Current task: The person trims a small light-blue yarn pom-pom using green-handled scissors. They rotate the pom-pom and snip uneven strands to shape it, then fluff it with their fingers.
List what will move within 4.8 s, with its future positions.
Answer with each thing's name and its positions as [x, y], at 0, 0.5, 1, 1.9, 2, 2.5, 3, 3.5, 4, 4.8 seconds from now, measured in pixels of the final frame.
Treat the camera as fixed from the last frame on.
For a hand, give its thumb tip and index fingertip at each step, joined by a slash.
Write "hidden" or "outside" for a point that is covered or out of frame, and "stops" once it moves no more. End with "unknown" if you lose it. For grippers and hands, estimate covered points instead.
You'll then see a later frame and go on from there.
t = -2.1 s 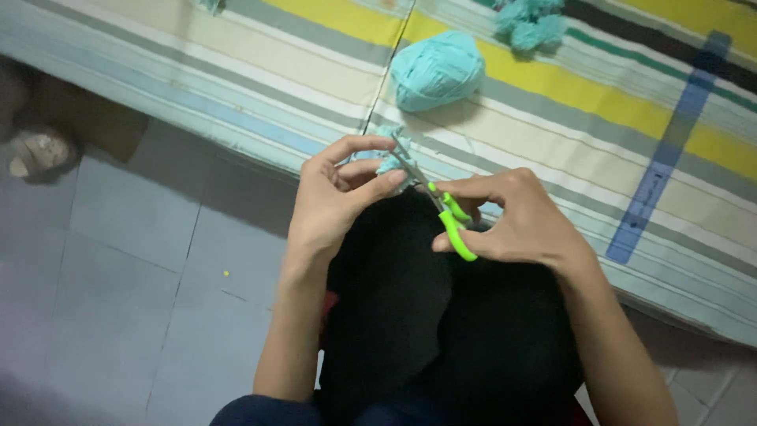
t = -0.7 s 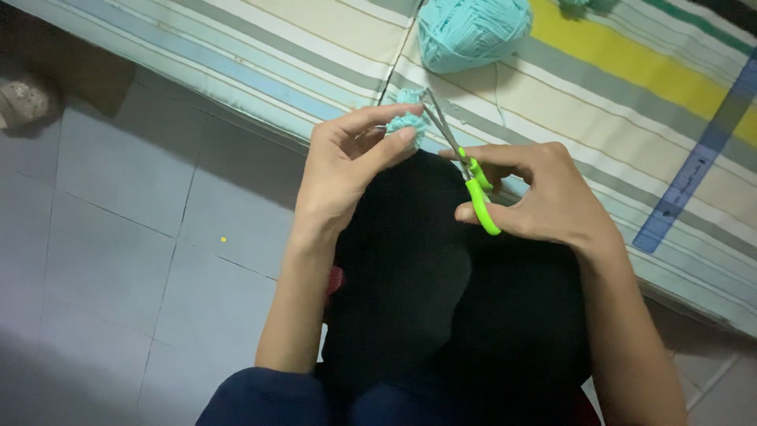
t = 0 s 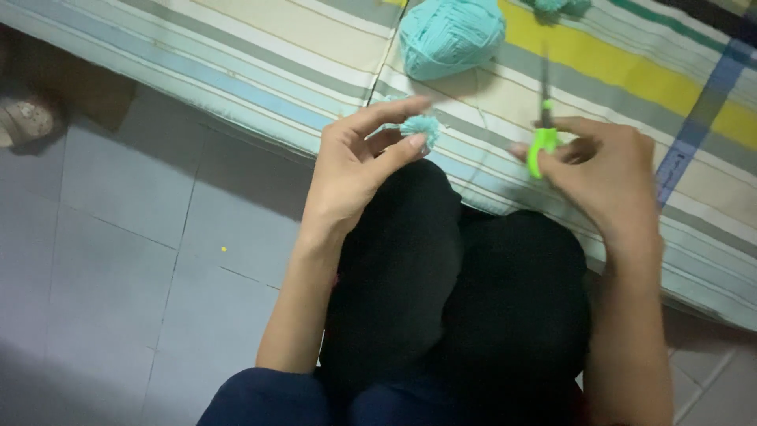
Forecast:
small light-blue yarn pom-pom: [420, 131] [662, 124] [692, 97] [724, 86] [721, 85] [720, 88] [727, 77] [720, 86] stops
green-handled scissors: [545, 128] [645, 151] [689, 116] outside stops
left hand: [424, 137]/[427, 105] [668, 133]/[667, 112] [694, 101]/[687, 65] [707, 114]/[730, 73] [694, 110]/[714, 79] [714, 97]/[709, 89] [733, 85]/[727, 71] [726, 77]/[725, 72] [700, 101]/[707, 80] [714, 82]/[712, 81]
right hand: [523, 158]/[537, 124] [624, 194]/[625, 199] [650, 138]/[680, 117] [712, 100]/[742, 88] [721, 97]/[733, 84] [719, 96]/[716, 90] [714, 99]/[721, 82] [721, 95]/[718, 89] [727, 87]/[723, 83] [726, 81]/[724, 87]

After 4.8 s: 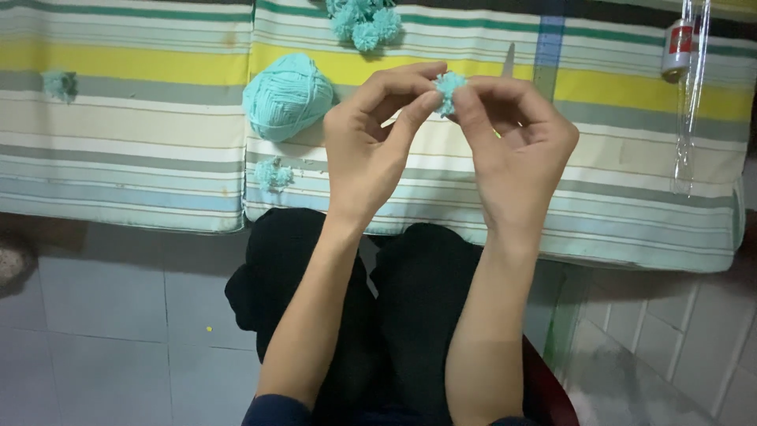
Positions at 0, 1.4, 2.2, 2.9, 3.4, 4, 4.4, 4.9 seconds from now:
small light-blue yarn pom-pom: [448, 92] [458, 92] [451, 89] [442, 95] [445, 91] [465, 91] [453, 91] [440, 93]
left hand: [437, 97]/[439, 95] [434, 95]/[433, 61] [452, 126]/[450, 66] [447, 111]/[412, 42] [451, 106]/[433, 49] [448, 115]/[425, 39] [445, 110]/[442, 78] [435, 97]/[435, 84]
right hand: [454, 90]/[462, 92] [468, 98]/[474, 78] [459, 105]/[488, 66] [443, 114]/[471, 69] [443, 106]/[469, 72] [456, 101]/[485, 77] [475, 97]/[487, 74] [450, 100]/[456, 95]

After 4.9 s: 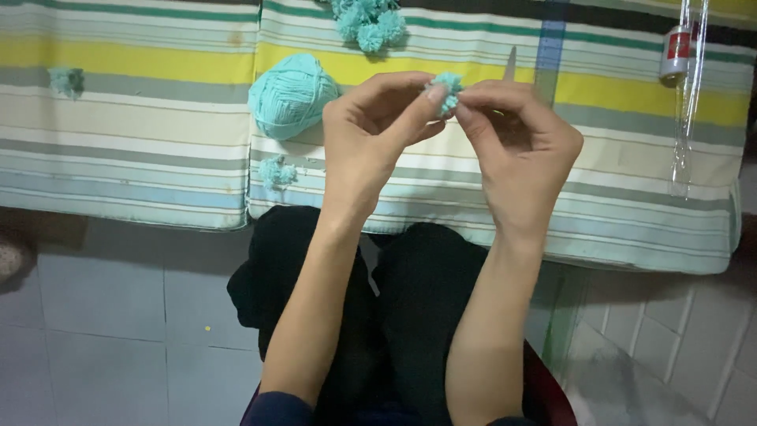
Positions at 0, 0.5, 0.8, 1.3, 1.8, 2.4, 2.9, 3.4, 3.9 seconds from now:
small light-blue yarn pom-pom: [445, 93] [451, 100] [456, 99] [453, 93] [454, 98] [463, 94] stops
left hand: [440, 97]/[440, 84] [446, 104]/[446, 101] [443, 100]/[445, 95] [427, 87]/[430, 63] [426, 90]/[447, 79] [441, 102]/[446, 67] [446, 104]/[443, 83] [444, 107]/[443, 84] [447, 108]/[446, 89]
right hand: [454, 101]/[460, 95] [459, 99]/[464, 103] [488, 87]/[479, 85] [463, 98]/[469, 98] [441, 114]/[474, 71] [463, 106]/[480, 80] [446, 107]/[472, 81] [452, 103]/[484, 61] [461, 94]/[472, 96]

